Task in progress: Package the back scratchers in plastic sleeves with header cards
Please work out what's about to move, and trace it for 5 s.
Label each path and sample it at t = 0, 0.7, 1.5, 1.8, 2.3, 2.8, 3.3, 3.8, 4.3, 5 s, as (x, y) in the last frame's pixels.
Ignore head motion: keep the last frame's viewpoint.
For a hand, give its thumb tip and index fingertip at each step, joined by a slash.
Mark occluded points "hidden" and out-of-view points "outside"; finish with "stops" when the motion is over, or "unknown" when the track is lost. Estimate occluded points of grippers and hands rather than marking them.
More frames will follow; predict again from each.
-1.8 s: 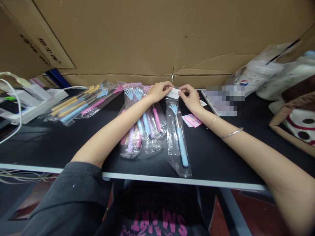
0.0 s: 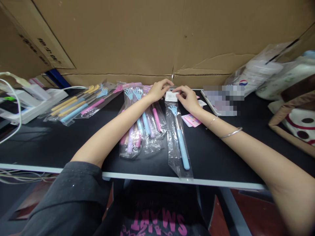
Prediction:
left hand: (168, 87)/(173, 86) (168, 87)/(173, 85) (168, 87)/(173, 87) (168, 87)/(172, 86) (169, 85)/(172, 86) (169, 88)/(171, 88) (167, 95)/(172, 90) (168, 97)/(173, 91) (168, 97)/(174, 94) (170, 92)/(173, 89)
right hand: (175, 94)/(172, 93) (175, 94)/(172, 94) (175, 94)/(173, 95) (176, 94)/(175, 90) (176, 93)/(178, 91) (177, 94)/(177, 94) (174, 95)/(176, 95) (176, 97)/(176, 93) (177, 93)/(177, 91) (179, 87)/(177, 92)

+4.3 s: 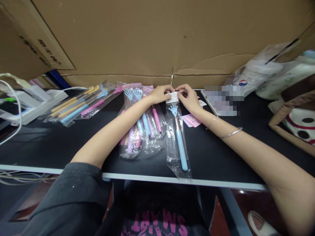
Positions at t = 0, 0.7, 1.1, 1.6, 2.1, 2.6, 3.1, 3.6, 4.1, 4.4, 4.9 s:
blue back scratcher in plastic sleeve: (178, 135) (178, 130) (176, 130) (173, 131) (172, 130) (172, 130) (172, 129) (171, 129) (172, 131) stops
pink and white header card: (172, 98) (175, 92) (175, 90) (172, 92) (172, 92) (172, 93) (172, 94) (172, 95) (171, 97) stops
left hand: (168, 97)/(174, 94) (170, 92)/(173, 89) (170, 90)/(172, 88) (166, 89)/(172, 88) (165, 84)/(170, 84) (165, 88)/(169, 84) (165, 89)/(170, 86) (166, 90)/(170, 89) (165, 93)/(169, 93) (165, 94)/(168, 94) (167, 94)/(170, 93)
right hand: (177, 94)/(176, 91) (179, 87)/(177, 92) (174, 89)/(175, 90) (175, 94)/(178, 90) (176, 95)/(179, 89) (175, 95)/(177, 89) (175, 95)/(176, 89) (176, 96)/(177, 90) (175, 98)/(175, 93) (175, 99)/(175, 96) (177, 97)/(177, 93)

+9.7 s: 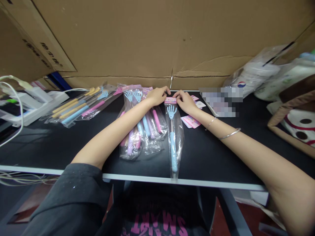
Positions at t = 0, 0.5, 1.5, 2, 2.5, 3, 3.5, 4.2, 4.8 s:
blue back scratcher in plastic sleeve: (173, 136) (173, 136) (180, 134) (183, 128) (191, 127) (190, 127) (193, 131) (188, 130) (187, 131)
pink and white header card: (171, 101) (171, 101) (174, 95) (170, 93) (167, 95) (166, 97) (170, 97) (177, 92) (175, 93)
left hand: (164, 96)/(169, 94) (164, 96)/(169, 94) (171, 96)/(174, 91) (171, 92)/(172, 91) (169, 94)/(169, 91) (165, 92)/(169, 89) (170, 94)/(173, 90) (183, 114)/(190, 117) (188, 117)/(185, 123)
right hand: (178, 99)/(173, 99) (177, 99)/(173, 99) (174, 98)/(171, 96) (175, 95)/(173, 99) (172, 98)/(173, 96) (174, 99)/(175, 94) (173, 100)/(174, 95) (180, 97)/(183, 93) (180, 89)/(181, 92)

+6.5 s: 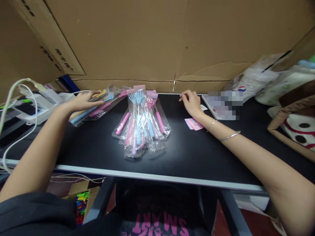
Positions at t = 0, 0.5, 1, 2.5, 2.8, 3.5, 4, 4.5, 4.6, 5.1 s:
blue back scratcher in plastic sleeve: (138, 121) (138, 121) (138, 121) (102, 116) (94, 117) (88, 113) stops
pink and white header card: (139, 88) (139, 88) (139, 88) (116, 86) (114, 86) (110, 85) stops
pile of pink, purple and blue back scratchers with header cards: (142, 123) (142, 123) (142, 123) (103, 118) (96, 119) (91, 115) stops
bunch of sleeved yellow, blue and pink back scratchers: (90, 107) (91, 106) (93, 106) (82, 69) (103, 66) (145, 104) (135, 113) (132, 113) stops
yellow back scratcher in plastic sleeve: hidden hidden hidden hidden hidden hidden (133, 115) (129, 112) (126, 112) (154, 96)
right hand: (182, 95)/(180, 98) (182, 96)/(181, 97) (184, 97)/(181, 96) (112, 118)/(116, 107) (102, 116)/(108, 107) (157, 109)/(156, 105) (146, 105)/(148, 103) (157, 108)/(157, 110) (163, 109)/(162, 110) (178, 100)/(177, 100)

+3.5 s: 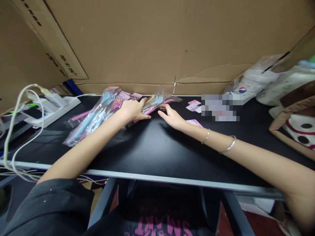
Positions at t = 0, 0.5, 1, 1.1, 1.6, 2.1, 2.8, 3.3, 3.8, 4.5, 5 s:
blue back scratcher in plastic sleeve: (93, 117) (93, 117) (93, 117) (93, 117) (93, 117) (93, 117) (92, 118) (93, 118) (82, 117) (78, 117) (78, 117)
pink and white header card: (113, 89) (113, 89) (113, 89) (113, 89) (113, 89) (113, 89) (108, 90) (108, 90) (100, 91) stops
pile of pink, purple and blue back scratchers with header cards: (95, 118) (95, 118) (95, 118) (95, 118) (95, 118) (95, 118) (98, 118) (98, 118) (88, 117) (83, 118) (83, 118)
bunch of sleeved yellow, blue and pink back scratchers: (147, 106) (136, 115) (134, 115) stops
yellow back scratcher in plastic sleeve: hidden (135, 117) (131, 115) (128, 115) (155, 99) (172, 127) (168, 128) (168, 128) (168, 128) (168, 129) (184, 141)
left hand: (150, 116)/(144, 98) (147, 111)/(140, 104) (134, 107)/(129, 107) (130, 104)/(127, 105) (152, 93)/(153, 92) (169, 115)/(166, 114) (119, 110)/(117, 100) (125, 113)/(118, 97) (114, 109)/(107, 98) (167, 109)/(165, 103) (170, 105)/(172, 103)
right hand: (158, 111)/(157, 107) (148, 107)/(149, 105) (158, 111)/(158, 112) (164, 111)/(163, 112) (178, 102)/(178, 102) (175, 106)/(176, 103) (174, 111)/(171, 108) (174, 111)/(172, 106) (175, 111)/(170, 107) (175, 113)/(171, 110) (184, 102)/(179, 103)

